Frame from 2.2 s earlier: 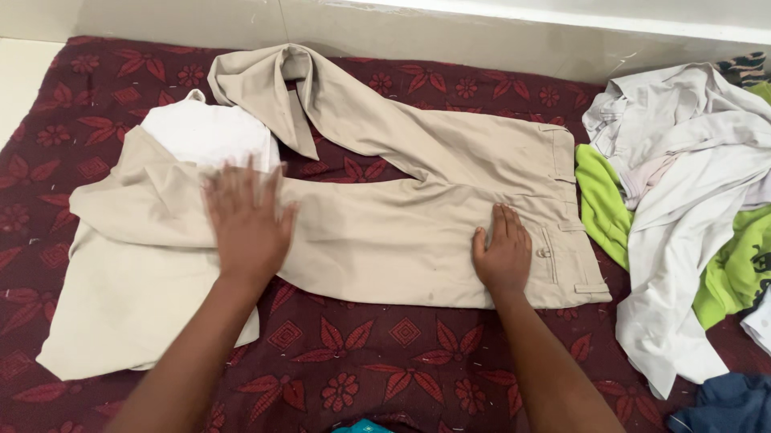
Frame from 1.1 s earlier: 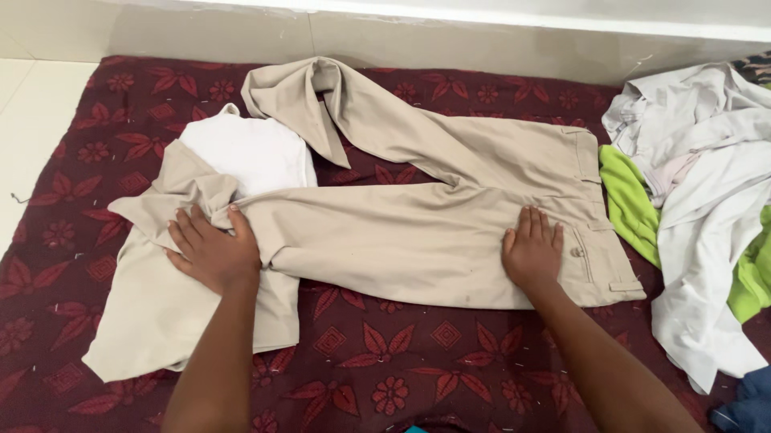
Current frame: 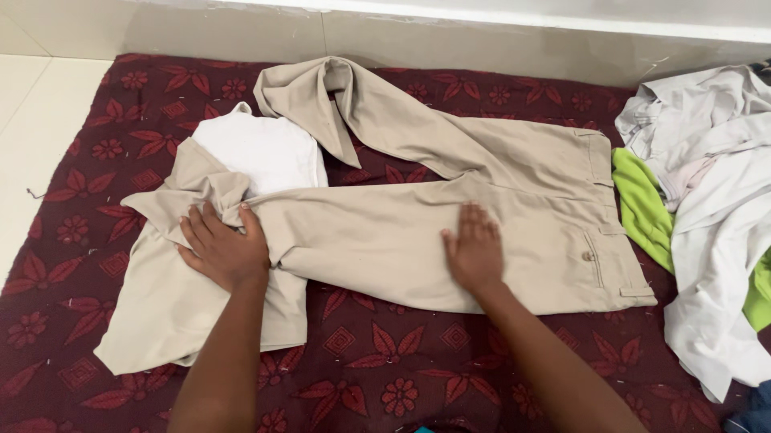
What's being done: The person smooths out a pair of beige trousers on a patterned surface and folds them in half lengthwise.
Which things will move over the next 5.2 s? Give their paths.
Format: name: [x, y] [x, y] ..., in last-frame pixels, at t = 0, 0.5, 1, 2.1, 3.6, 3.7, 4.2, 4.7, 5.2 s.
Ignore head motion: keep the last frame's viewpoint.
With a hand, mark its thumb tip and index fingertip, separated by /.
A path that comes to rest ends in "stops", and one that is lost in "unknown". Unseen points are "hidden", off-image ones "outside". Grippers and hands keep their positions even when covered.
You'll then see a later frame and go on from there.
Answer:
left hand: [245, 208]/[207, 205] [249, 210]/[211, 205] [246, 209]/[205, 203] [138, 187]/[125, 173] [295, 211]/[250, 191] [354, 232]/[325, 195] [389, 257]/[367, 224] stops
right hand: [438, 236]/[460, 207] [347, 251]/[361, 214] [416, 236]/[431, 209] [413, 233]/[425, 206] [414, 231]/[427, 205] [414, 233]/[427, 207] [416, 235]/[429, 209] [472, 242]/[495, 214] [536, 241]/[562, 220]

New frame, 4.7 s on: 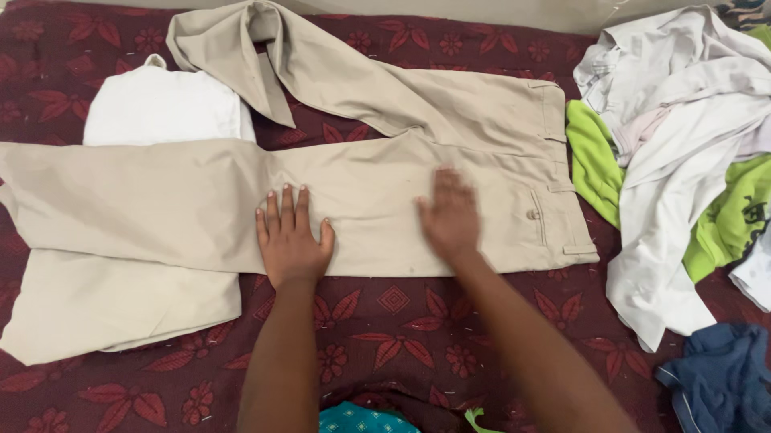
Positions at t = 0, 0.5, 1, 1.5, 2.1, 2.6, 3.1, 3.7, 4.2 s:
right hand: [418, 199]/[440, 168] [482, 194]/[508, 170] [390, 208]/[413, 174] [514, 210]/[542, 184] [401, 195]/[427, 167] [486, 188]/[513, 161] [416, 197]/[437, 166] [457, 199]/[449, 176] [429, 224]/[440, 189]

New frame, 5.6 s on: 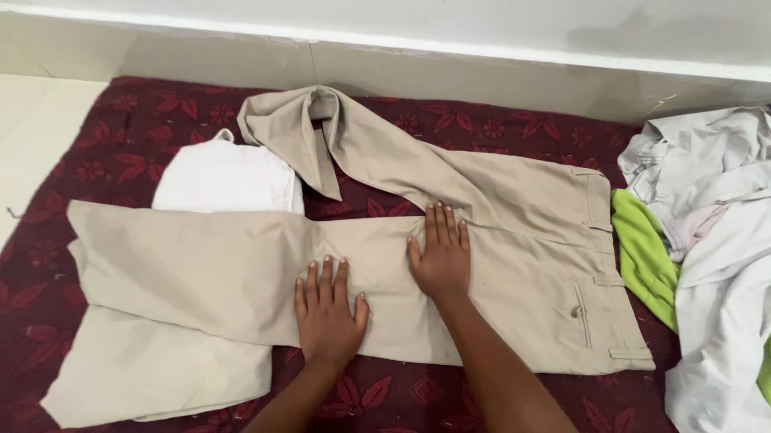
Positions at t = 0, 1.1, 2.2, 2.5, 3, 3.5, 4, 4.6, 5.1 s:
beige trousers: [404, 247] [406, 242] [397, 236] [387, 230] [386, 233] [377, 230] [379, 229] [365, 230] [393, 248]
left hand: [359, 295]/[341, 261] [335, 148]/[323, 136] [318, 154]/[289, 139] [311, 161]/[287, 138] [289, 159]/[270, 133] [281, 143]/[262, 128] [272, 139]/[263, 122] [285, 166]/[280, 152] [383, 178]/[360, 154]
right hand: [411, 237]/[432, 204] [402, 235]/[423, 203] [403, 232]/[421, 202] [440, 168]/[437, 159] [462, 126]/[462, 125] [309, 181]/[309, 128] [290, 152]/[280, 137] [265, 135]/[264, 120] [518, 187]/[542, 166]

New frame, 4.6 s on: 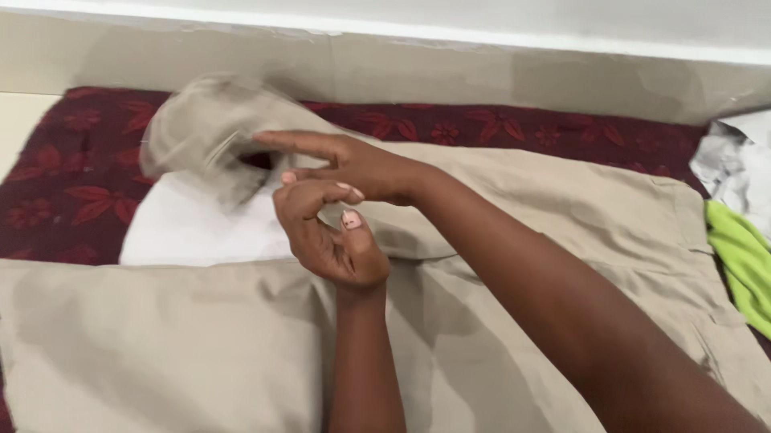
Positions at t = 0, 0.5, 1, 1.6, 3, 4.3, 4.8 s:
beige trousers: [440, 286] [446, 292] [442, 291] [442, 292] [434, 275] [443, 274] [461, 273]
left hand: [350, 218]/[344, 200] [433, 208]/[400, 178] [418, 198]/[392, 172] [439, 197]/[416, 171] [409, 203]/[387, 177] [394, 185]/[366, 150] [370, 201]/[369, 182]
right hand: [300, 169]/[291, 147] [589, 208]/[612, 181] [630, 186]/[639, 154] [514, 159]/[518, 129] [615, 191]/[631, 171] [612, 223]/[620, 214] [619, 224]/[646, 188]

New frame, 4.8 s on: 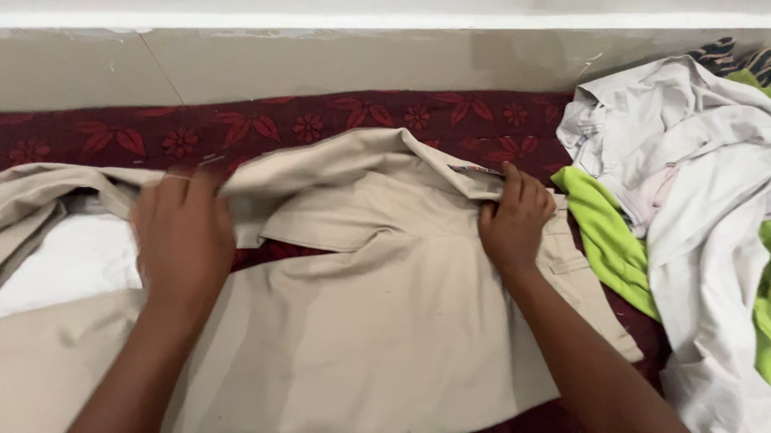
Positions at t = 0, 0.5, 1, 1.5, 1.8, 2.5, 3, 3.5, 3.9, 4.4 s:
beige trousers: [331, 274] [324, 283] [335, 311] [345, 320] [341, 325] [341, 342] [345, 352] stops
left hand: [218, 212]/[214, 191] [220, 261]/[213, 250] [225, 278]/[225, 266] [226, 290]/[223, 278] [216, 335]/[204, 328] [222, 382]/[210, 371] [221, 382]/[210, 371] [219, 382]/[209, 371] [224, 381]/[211, 370] [226, 382]/[210, 373]
right hand: [492, 203]/[508, 166] [496, 197]/[503, 162] [582, 262]/[578, 218] [553, 284]/[557, 245] [551, 278]/[557, 241] [600, 301]/[587, 257] [611, 378]/[593, 330] [541, 297]/[557, 256] [528, 286]/[545, 249] [529, 271]/[564, 233]

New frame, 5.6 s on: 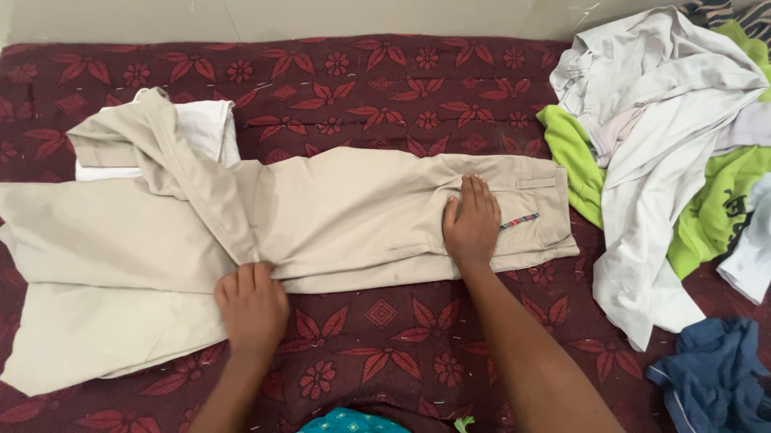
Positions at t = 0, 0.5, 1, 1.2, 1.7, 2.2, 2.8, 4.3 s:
left hand: [275, 281]/[271, 272] [279, 275]/[270, 264] [278, 276]/[269, 264] [279, 276]/[268, 270] [280, 279]/[268, 271] [283, 276]/[270, 270] [283, 273]/[270, 256] [289, 249]/[271, 206]
right hand: [453, 198]/[468, 177] [422, 237]/[437, 193] [452, 263]/[443, 253] [455, 280]/[446, 271] [455, 194]/[479, 163] [431, 206]/[460, 179] [428, 208]/[450, 182] [430, 210]/[451, 185]

